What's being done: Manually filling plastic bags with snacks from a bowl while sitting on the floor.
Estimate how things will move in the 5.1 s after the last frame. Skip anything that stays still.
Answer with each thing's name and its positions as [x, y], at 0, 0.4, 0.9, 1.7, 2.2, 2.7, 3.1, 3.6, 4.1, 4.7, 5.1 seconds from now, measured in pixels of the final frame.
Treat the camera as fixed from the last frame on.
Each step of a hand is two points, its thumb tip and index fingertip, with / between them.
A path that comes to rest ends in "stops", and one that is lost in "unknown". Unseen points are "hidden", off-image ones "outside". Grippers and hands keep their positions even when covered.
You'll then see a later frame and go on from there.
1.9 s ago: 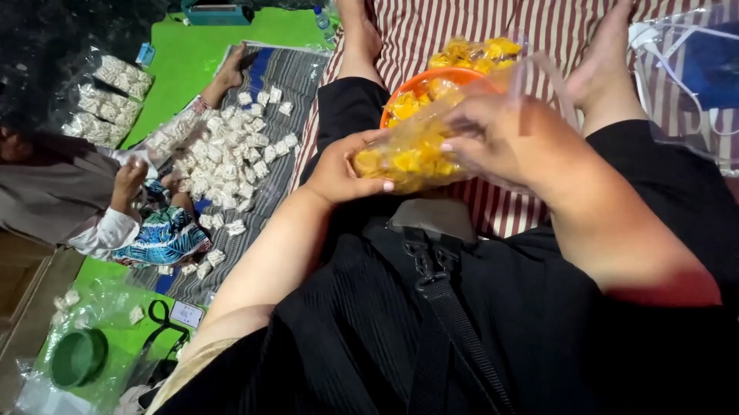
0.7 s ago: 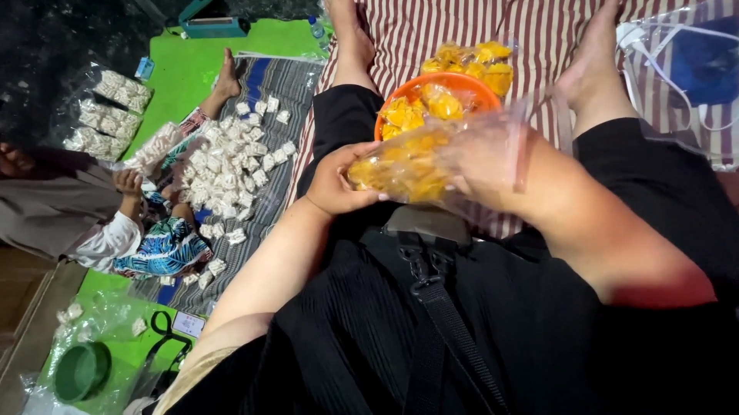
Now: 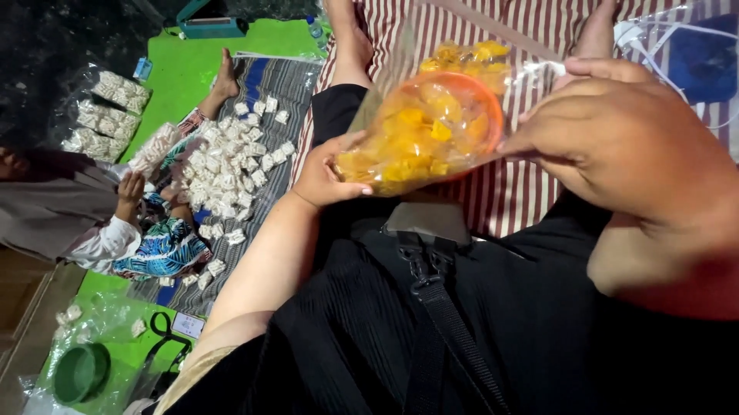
large clear plastic bag: [425, 121] [413, 119] [360, 116] [396, 107] [419, 116] [422, 131] [408, 121] [418, 114] [403, 141] [370, 140] [394, 157]
small yellow chip packet: hidden hidden [443, 97] [476, 54] [520, 82] [414, 138] [387, 132] hidden hidden hidden hidden
left hand: [364, 194]/[362, 138] [348, 184]/[348, 138] [341, 165]/[325, 133] [347, 181]/[341, 135] [367, 179]/[360, 132] [384, 191]/[368, 138] [372, 185]/[354, 138] [391, 203]/[382, 143] [386, 192]/[378, 144] [365, 172]/[340, 138] [372, 182]/[355, 139]
right hand: [543, 154]/[515, 149] [590, 82]/[610, 38] [463, 107]/[471, 80] [505, 43]/[509, 36] [570, 64]/[557, 33] [443, 133]/[417, 108] [439, 133]/[424, 126] [439, 139]/[420, 145] [385, 237]/[372, 231] [470, 103]/[463, 90] [477, 119]/[471, 121]

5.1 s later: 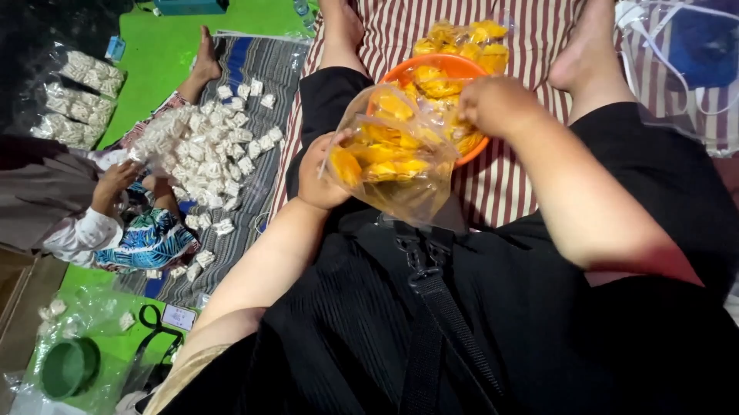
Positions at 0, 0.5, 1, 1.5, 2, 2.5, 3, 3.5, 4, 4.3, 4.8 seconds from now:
large clear plastic bag: [390, 153] [408, 151] [393, 133] [388, 148] [390, 145] [392, 154] [391, 160] [369, 135] [325, 102] [349, 118] [388, 129]
small yellow chip packet: [460, 127] [479, 146] [455, 158] [393, 154] [393, 149] [377, 166] [381, 170] hidden hidden hidden hidden
small yellow chip packet: hidden hidden hidden hidden hidden hidden hidden hidden [438, 144] [426, 147] [487, 37]
left hand: [367, 179]/[349, 135] [364, 173]/[355, 147] [366, 172]/[345, 136] [376, 182]/[355, 139] [377, 181]/[348, 126] [385, 187]/[361, 132] [377, 185]/[355, 139] [366, 178]/[351, 135] [342, 159]/[304, 121] [362, 171]/[322, 125] [366, 176]/[340, 132]
right hand: [473, 114]/[467, 116] [537, 139]/[532, 116] [515, 144]/[521, 119] [402, 132]/[396, 130] [408, 135]/[414, 123] [365, 156]/[368, 150] [409, 173]/[399, 156] [411, 161]/[386, 141] [432, 126]/[446, 126] [446, 146]/[423, 127] [527, 55]/[526, 10]

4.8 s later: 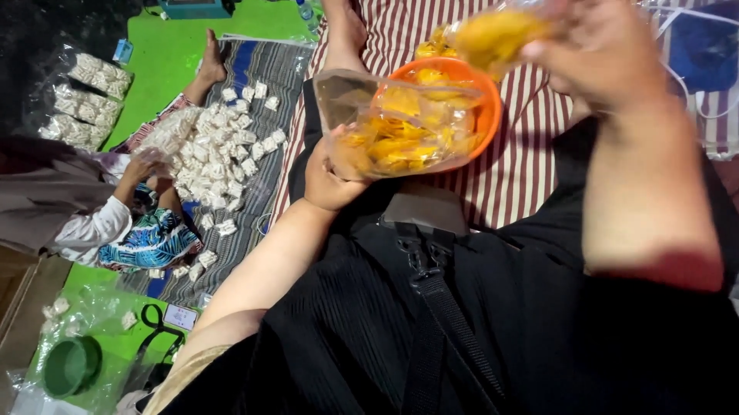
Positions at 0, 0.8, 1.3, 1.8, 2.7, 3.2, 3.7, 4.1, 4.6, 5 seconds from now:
large clear plastic bag: [395, 127] [394, 138] [393, 143] [395, 137] [388, 139] [391, 148] [396, 146] [364, 117] [317, 109] [351, 117]
small yellow chip packet: [499, 35] [395, 129] [389, 143] [378, 149] [373, 156] [375, 163] hidden hidden hidden hidden
small yellow chip packet: hidden hidden hidden hidden hidden hidden hidden hidden [431, 141] [474, 87]
left hand: [372, 174]/[346, 130] [383, 183]/[366, 150] [388, 186]/[353, 122] [388, 189]/[364, 127] [390, 186]/[363, 121] [393, 195]/[355, 116] [391, 187]/[357, 120] [363, 164]/[312, 100] [311, 147]/[265, 89] [338, 164]/[306, 95]
right hand: [539, 53]/[539, 8] [417, 129]/[404, 113] [405, 132]/[413, 131] [399, 149]/[388, 143] [377, 144]/[384, 136] [377, 151]/[374, 139] [397, 136]/[403, 138] [449, 120]/[447, 107] [447, 158]/[442, 156] [500, 59]/[490, 56]

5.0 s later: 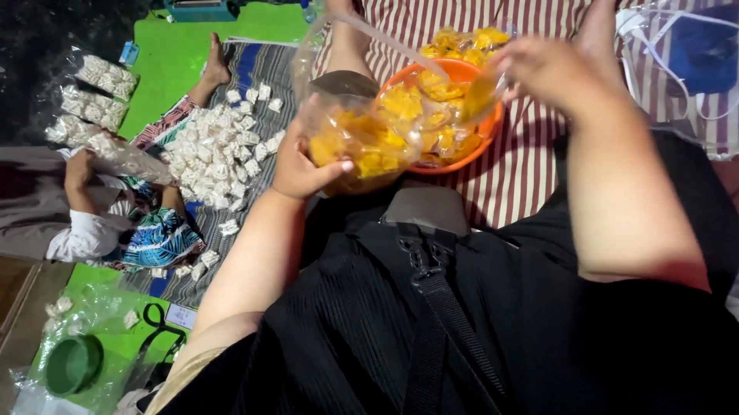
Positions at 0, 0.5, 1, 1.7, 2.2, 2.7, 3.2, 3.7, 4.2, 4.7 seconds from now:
large clear plastic bag: [360, 121] [410, 126] [410, 127] [404, 142] [417, 140] [404, 131] [327, 111] [347, 119] [342, 119] [384, 116]
small yellow chip packet: [483, 92] [505, 63] [451, 114] [412, 148] [408, 159] hidden hidden hidden hidden hidden
small yellow chip packet: hidden hidden hidden hidden hidden hidden hidden [438, 135] [451, 122] [541, 11]
left hand: [347, 167]/[317, 99] [375, 180]/[360, 110] [380, 181]/[362, 111] [391, 197]/[372, 116] [392, 195]/[378, 119] [382, 180]/[370, 116] [313, 143]/[278, 86] [329, 150]/[299, 87] [326, 168]/[307, 106] [343, 166]/[334, 99]
right hand: [509, 65]/[499, 62] [589, 2]/[572, 3] [466, 85]/[475, 77] [424, 142]/[434, 137] [415, 170]/[388, 134] [423, 192]/[415, 129] [493, 49]/[489, 16] [432, 135]/[443, 121] [474, 120]/[470, 84] [602, 23]/outside

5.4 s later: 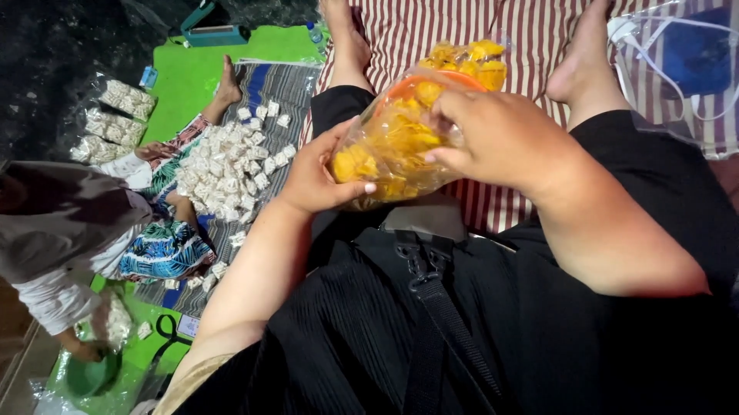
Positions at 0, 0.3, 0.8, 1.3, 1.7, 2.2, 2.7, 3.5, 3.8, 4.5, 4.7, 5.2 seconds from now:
large clear plastic bag: [398, 141] [400, 146] [395, 138] [393, 123] [385, 111] [385, 124] [334, 119] [346, 120] [391, 135] [401, 143] [389, 143] [387, 138]
small yellow chip packet: [413, 129] [403, 143] [399, 134] hidden hidden hidden hidden hidden hidden hidden hidden hidden
small yellow chip packet: hidden hidden hidden hidden hidden hidden hidden hidden hidden [447, 133] [454, 127] [551, 20]
left hand: [370, 191]/[360, 124] [384, 201]/[369, 124] [369, 183]/[359, 126] [366, 161]/[348, 105] [361, 143]/[336, 103] [352, 152]/[332, 113] [307, 136]/[290, 117] [327, 149]/[291, 119] [360, 178]/[343, 130] [369, 183]/[355, 125] [362, 179]/[347, 124] [354, 174]/[344, 120]
right hand: [441, 152]/[446, 122] [421, 166]/[426, 139] [436, 146]/[419, 121] [440, 92]/[457, 110] [431, 128]/[446, 29] [460, 76]/[440, 50] [435, 153]/[436, 131] [426, 156]/[446, 138] [435, 123]/[421, 94] [449, 149]/[446, 135] [470, 127]/[463, 115] [597, 13]/[597, 1]

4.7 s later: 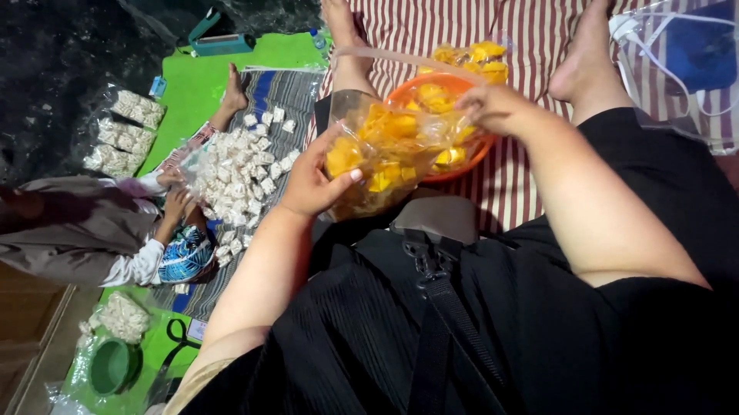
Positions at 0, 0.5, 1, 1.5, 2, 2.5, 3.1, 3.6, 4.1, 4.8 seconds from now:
large clear plastic bag: [383, 141] [381, 136] [393, 143] [394, 148] [387, 149] [390, 154] [396, 147] [401, 150] [388, 145] [383, 156]
small yellow chip packet: [450, 124] [539, 14] [426, 132] [395, 154] [375, 160] [375, 172] [380, 174] [381, 176] [382, 152] [369, 178]
left hand: [357, 177]/[342, 123] [349, 172]/[338, 120] [357, 185]/[354, 127] [361, 188]/[357, 129] [365, 193]/[353, 148] [383, 202]/[368, 142] [397, 206]/[382, 132] [393, 198]/[382, 138] [360, 170]/[357, 137] [381, 220]/[367, 132]
right hand: [466, 124]/[458, 112] [584, 6]/outside [487, 121]/[453, 103] [457, 150]/[423, 134] [401, 184]/[399, 144] [408, 181]/[416, 164] [399, 188]/[398, 169] [399, 175]/[398, 170] [404, 198]/[414, 171] [387, 188]/[394, 175]

